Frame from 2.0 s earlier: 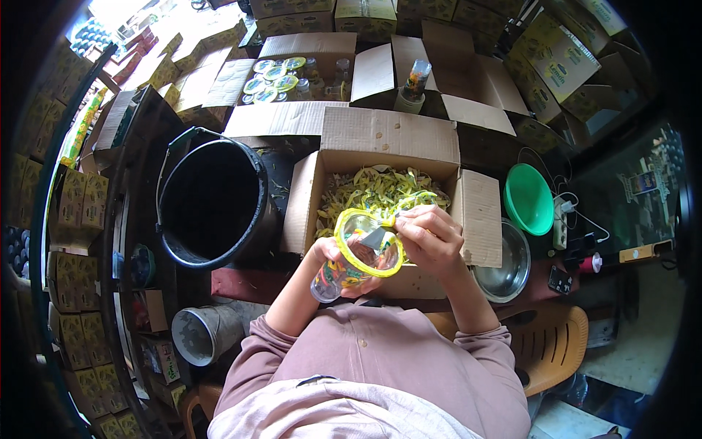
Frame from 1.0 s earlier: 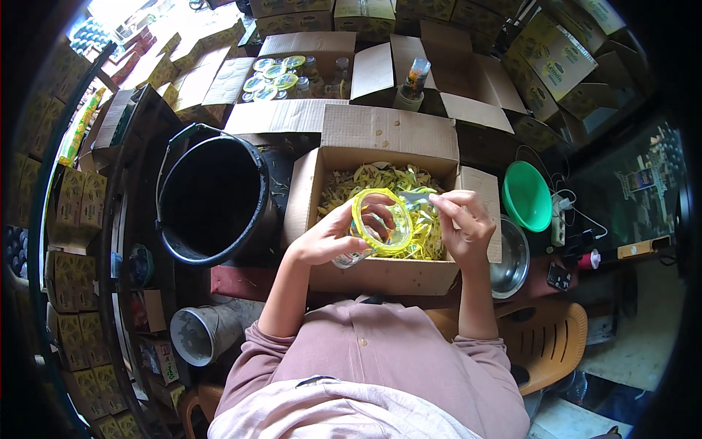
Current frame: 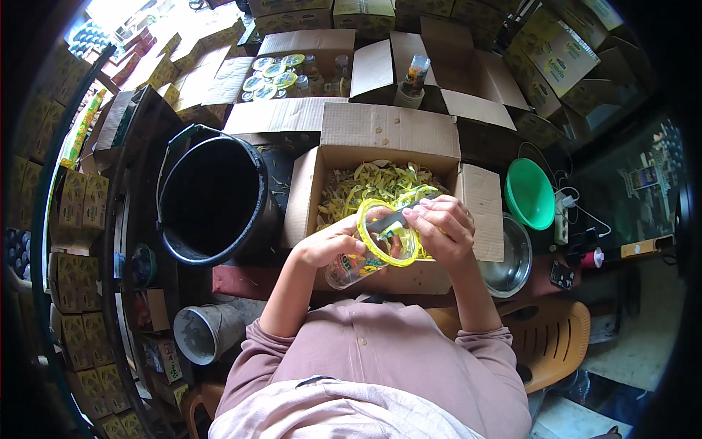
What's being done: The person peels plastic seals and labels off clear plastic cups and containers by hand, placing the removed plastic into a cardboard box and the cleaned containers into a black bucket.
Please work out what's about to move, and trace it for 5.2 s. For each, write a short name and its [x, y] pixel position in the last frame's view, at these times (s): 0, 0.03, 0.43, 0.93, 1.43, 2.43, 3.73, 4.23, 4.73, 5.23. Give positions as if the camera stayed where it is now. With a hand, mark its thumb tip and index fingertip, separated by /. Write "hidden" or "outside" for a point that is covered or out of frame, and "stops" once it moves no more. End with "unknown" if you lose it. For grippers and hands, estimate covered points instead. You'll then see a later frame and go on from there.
clear plastic cup with yellow rim: [373, 244] [373, 243] [374, 241] [366, 211] [363, 217] [347, 208] [360, 240] [367, 235] [378, 241] [384, 242]
small metal blade: [391, 219] [389, 219] [407, 209] [429, 207] [425, 206] [419, 221] [407, 219] [419, 218] hidden hidden
left hand: [357, 254]/[394, 219] [358, 254]/[395, 220] [354, 243]/[399, 230] [377, 238]/[366, 185] [375, 243]/[362, 190] [368, 244]/[347, 182] [358, 267]/[367, 227] [365, 259]/[370, 219] [369, 263]/[383, 230] [378, 261]/[385, 231]
right hand: [412, 224]/[408, 212] [410, 225]/[406, 213] [412, 207]/[411, 203] [436, 212]/[443, 195] [422, 226]/[427, 204] [417, 238]/[417, 219] [428, 230]/[426, 221] [426, 239]/[461, 189] [447, 259]/[412, 208] [446, 253]/[413, 209]

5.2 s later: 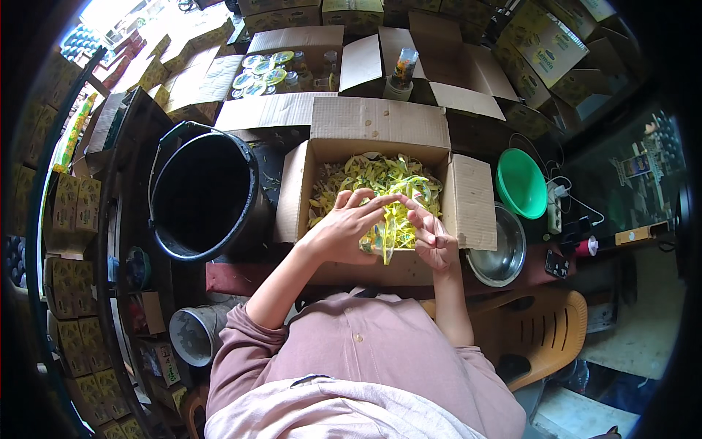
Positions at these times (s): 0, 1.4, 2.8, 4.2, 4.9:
clear plastic cup with yellow rim: [376, 232] [346, 190] [344, 195] [356, 207] [353, 202]
small metal blade: hidden [394, 195] [382, 168] [395, 178] [408, 188]
left hand: [371, 251]/[377, 220] [366, 216]/[333, 171] [358, 225]/[332, 168] [367, 240]/[349, 180] [364, 237]/[349, 176]
right hand: [439, 241]/[404, 198] [389, 213]/[401, 201] [383, 197]/[384, 177] [396, 204]/[399, 187] [401, 212]/[410, 197]

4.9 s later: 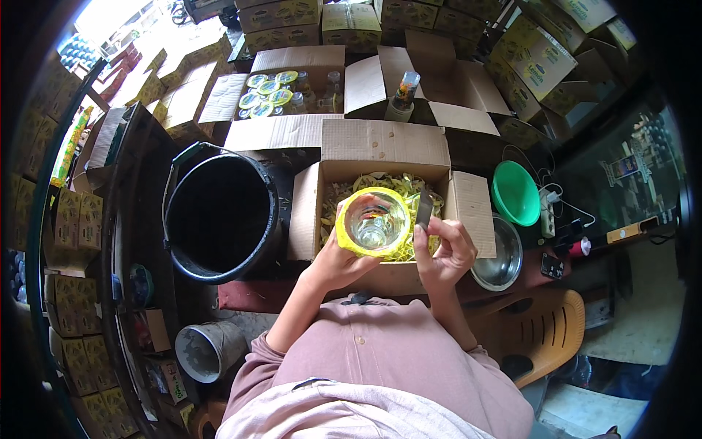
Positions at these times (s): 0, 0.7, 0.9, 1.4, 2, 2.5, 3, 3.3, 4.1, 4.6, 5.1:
clear plastic cup with yellow rim: [374, 223] [378, 229] [380, 233] [378, 234] [375, 231] [381, 238] [384, 241] [377, 215] [380, 222] [376, 213] [377, 210]
small metal blade: [423, 210] [415, 213] [417, 209] [414, 214] [412, 211] [415, 212] [413, 208] [417, 202] [418, 212] [435, 198] [415, 203]
left hand: [384, 254]/[370, 200] [385, 258]/[375, 204] [390, 264]/[381, 208] [385, 265]/[380, 210] [395, 257]/[385, 210] [390, 268]/[386, 216] [390, 274]/[395, 221] [386, 250]/[376, 193] [391, 253]/[383, 198] [388, 237]/[377, 188] [393, 240]/[377, 190]

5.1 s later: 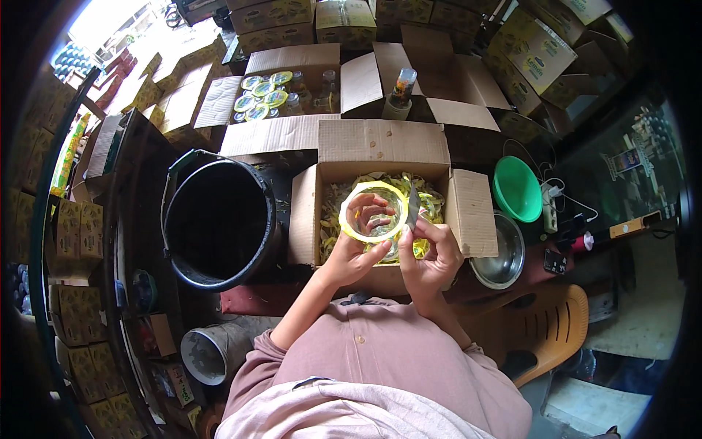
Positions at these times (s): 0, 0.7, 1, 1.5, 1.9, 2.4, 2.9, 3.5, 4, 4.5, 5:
clear plastic cup with yellow rim: [374, 215] [373, 216] [376, 221] [382, 232] [383, 235] [385, 245] [383, 237] [378, 223] [388, 241] [373, 229] [374, 228]
small metal blade: [412, 207] [412, 213] [415, 214] [421, 210] [419, 213] [415, 216] [417, 212] [413, 215] [415, 211] [419, 215] [413, 222]
left hand: [391, 245]/[374, 195] [394, 246]/[377, 199] [395, 251]/[397, 226] [394, 263]/[391, 222] [390, 266]/[387, 215] [390, 282]/[392, 224] [396, 268]/[387, 215] [391, 252]/[375, 205] [388, 272]/[394, 224] [396, 256]/[373, 205] [400, 262]/[369, 205]
right hand: [407, 230]/[417, 221] [408, 234]/[415, 226] [408, 235]/[416, 226] [414, 235]/[423, 224] [416, 237]/[422, 224] [415, 240]/[421, 227] [415, 235]/[420, 223] [412, 237]/[417, 227] [414, 234]/[420, 223] [414, 239]/[422, 230] [409, 245]/[417, 237]

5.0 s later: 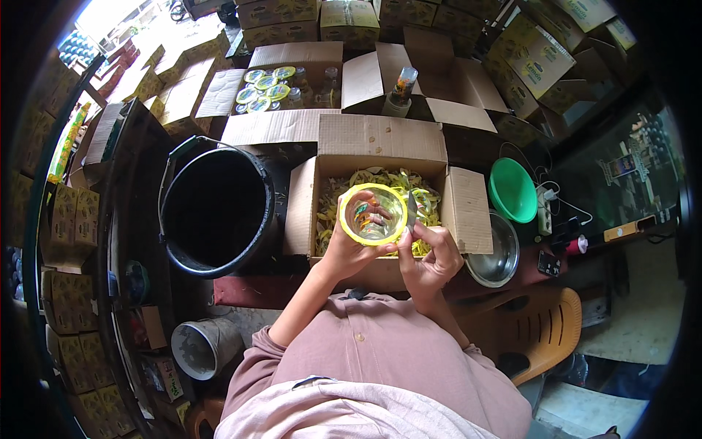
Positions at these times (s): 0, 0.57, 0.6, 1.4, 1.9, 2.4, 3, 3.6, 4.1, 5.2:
clear plastic cup with yellow rim: [373, 216] [385, 229] [386, 228] [383, 222] [385, 230] [384, 228] [382, 223] [379, 219] [387, 228] [383, 222]
left hand: [398, 251]/[369, 193] [400, 266]/[380, 202] [400, 267]/[381, 203] [394, 250]/[379, 199] [398, 260]/[392, 207] [397, 254]/[385, 203] [392, 249]/[383, 197] [395, 248]/[378, 195] [397, 260]/[390, 208] [393, 251]/[380, 200]

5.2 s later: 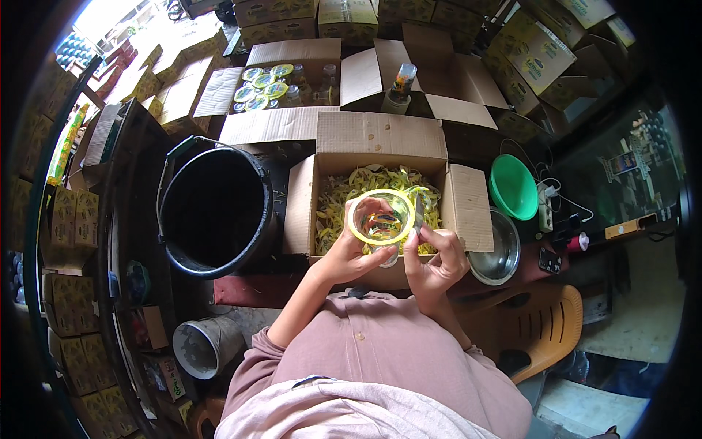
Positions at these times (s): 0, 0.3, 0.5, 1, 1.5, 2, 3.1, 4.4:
left hand: [393, 251]/[378, 199] [394, 251]/[381, 200] [393, 255]/[379, 202] [386, 266]/[391, 218] [385, 246]/[377, 191] [396, 257]/[388, 208] [398, 247]/[383, 193] [393, 254]/[383, 199]

